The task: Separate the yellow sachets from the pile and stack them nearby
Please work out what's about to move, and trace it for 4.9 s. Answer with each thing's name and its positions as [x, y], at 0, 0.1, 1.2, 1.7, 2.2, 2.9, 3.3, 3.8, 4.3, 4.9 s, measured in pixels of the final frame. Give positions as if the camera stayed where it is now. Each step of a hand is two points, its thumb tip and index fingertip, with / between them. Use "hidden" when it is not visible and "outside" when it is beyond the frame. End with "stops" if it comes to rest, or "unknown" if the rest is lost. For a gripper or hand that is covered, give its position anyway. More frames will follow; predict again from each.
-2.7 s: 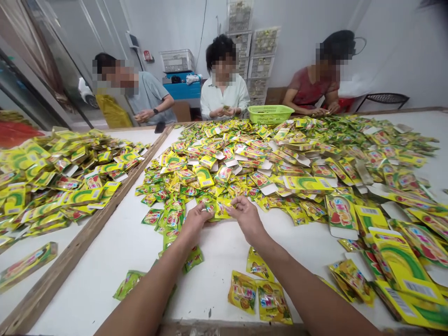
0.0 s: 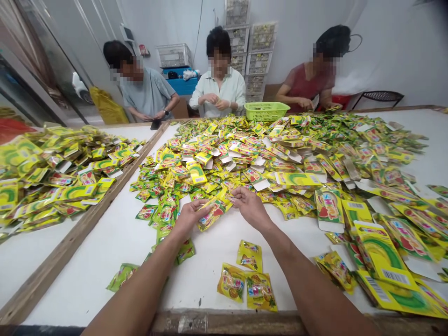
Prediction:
yellow sachet bunch: hidden hidden hidden hidden [217, 204] [219, 206] [219, 212] [215, 214] [232, 199] [232, 195]
yellow watermelon carton: [197, 173] [197, 173] [197, 173] [197, 173] [197, 173] [197, 173] [197, 173] [197, 173] [197, 171] [193, 190]
left hand: [214, 208]/[214, 203] [213, 206]/[213, 202] [212, 207]/[211, 204] [220, 215]/[221, 211] [122, 186]/[116, 183] [196, 199]/[196, 200] [215, 210]/[210, 209] [219, 215]/[218, 212] [207, 172]/[195, 170] [191, 184]/[202, 186]
right hand: [228, 199]/[228, 199] [226, 199]/[228, 202] [221, 205]/[220, 211] [220, 201]/[221, 201] [252, 196]/[259, 179] [224, 213]/[215, 211] [219, 211]/[215, 204] [218, 207]/[219, 202] [229, 194]/[231, 194] [232, 192]/[232, 187]

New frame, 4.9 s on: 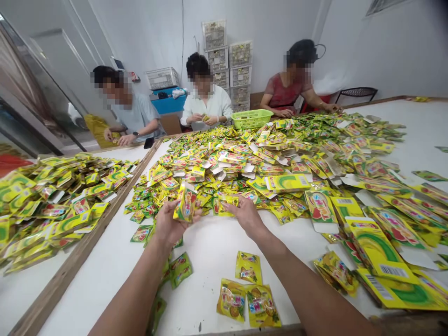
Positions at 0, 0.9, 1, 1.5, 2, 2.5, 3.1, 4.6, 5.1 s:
yellow sachet bunch: [225, 205] [223, 216] [223, 216] [224, 221] [227, 231] [220, 222] [217, 219] hidden hidden
yellow watermelon carton: [186, 205] [199, 235] [200, 234] [197, 233] [198, 237] [201, 238] [203, 234] [47, 216] hidden
yellow watermelon carton: [244, 200] [244, 200] [244, 200] [244, 200] [244, 200] [244, 200] [244, 200] [239, 207] [210, 242]
left hand: [181, 200]/[194, 200] [203, 226]/[204, 229] [203, 226]/[205, 229] [199, 224]/[201, 224] [202, 228]/[204, 226] [205, 230]/[209, 225] [207, 225]/[208, 221] [92, 207]/[79, 207] [207, 207]/[210, 197]
right hand: [223, 204]/[224, 198] [222, 213]/[221, 210] [223, 213]/[222, 210] [215, 224]/[221, 220] [216, 233]/[226, 230] [217, 219]/[231, 219] [214, 213]/[219, 217] [239, 218]/[239, 200] [219, 225]/[218, 218]

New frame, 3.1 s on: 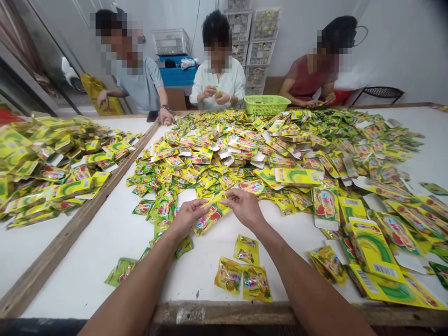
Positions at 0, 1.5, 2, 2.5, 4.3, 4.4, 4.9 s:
yellow watermelon carton: [209, 216] [46, 179] hidden hidden hidden hidden hidden
yellow watermelon carton: [252, 187] [245, 194] [214, 224] [218, 263] [218, 263] [218, 263] [216, 228]
green and yellow sachet bunch: hidden hidden hidden [221, 195] [216, 200] [220, 198] [235, 193]
left hand: [213, 208]/[213, 204] [94, 175]/[81, 174] [211, 190]/[215, 181] [220, 196]/[214, 199] [218, 201]/[208, 195] [215, 203]/[205, 195] [219, 238]/[215, 207]
right hand: [221, 197]/[225, 201] [241, 204]/[244, 188] [222, 208]/[221, 202] [221, 197]/[226, 190] [216, 203]/[221, 199] [220, 199]/[225, 198] [231, 190]/[241, 194]

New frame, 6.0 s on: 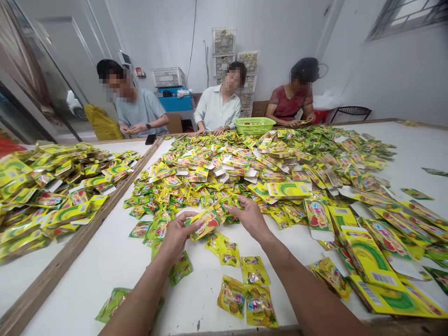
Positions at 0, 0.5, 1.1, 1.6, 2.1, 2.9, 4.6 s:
yellow watermelon carton: [204, 223] [202, 227] [202, 226] [206, 228] [204, 231] [205, 227] [14, 271]
green and yellow sachet bunch: [227, 206] [223, 211] [223, 211] [224, 212] [222, 216] hidden hidden
right hand: [225, 206]/[231, 208] [223, 208]/[230, 211] [222, 214]/[230, 216] [222, 217]/[230, 219] [222, 210]/[233, 217] [219, 213]/[219, 215] [230, 211]/[233, 215]

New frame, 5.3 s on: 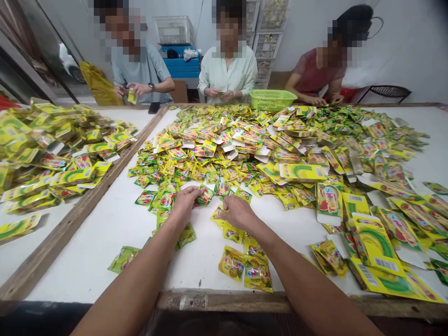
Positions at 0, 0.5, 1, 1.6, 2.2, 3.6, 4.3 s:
green watermelon sachet: [204, 195] [207, 195] [216, 194] hidden hidden hidden hidden
yellow sachet: [220, 216] [225, 200] [225, 196] hidden hidden hidden hidden
yellow watermelon carton: [302, 172] [302, 172] [302, 172] [302, 168] [235, 181] [216, 208] [212, 206]
left hand: [209, 189]/[202, 192] [211, 190]/[209, 191] [221, 196]/[216, 195] [219, 193]/[213, 196] [206, 180]/[219, 193] [224, 206]/[220, 204] [223, 201]/[220, 199]
right hand: [215, 216]/[223, 210] [222, 196]/[226, 194] [222, 190]/[227, 185] [279, 164]/[277, 161] [239, 182]/[234, 177] [228, 198]/[226, 190] [228, 196]/[230, 185]

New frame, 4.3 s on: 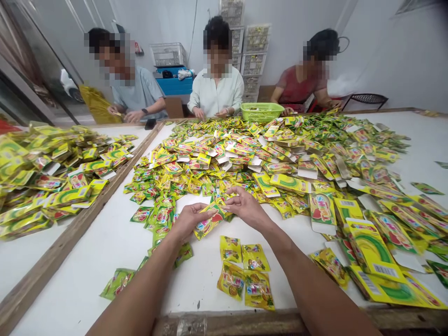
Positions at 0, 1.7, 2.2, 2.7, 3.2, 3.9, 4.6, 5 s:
yellow sachet: [231, 249] [231, 249] [231, 249] [233, 251] [213, 204] [220, 206] [222, 204] [224, 203]
yellow watermelon carton: [290, 184] [290, 184] [290, 184] [290, 184] [290, 184] [290, 184] [235, 203] [201, 214]
right hand: [223, 208]/[226, 197] [230, 200]/[234, 203] [225, 208]/[221, 205] [232, 196]/[234, 192] [222, 204]/[224, 192] [214, 205]/[214, 204] unknown

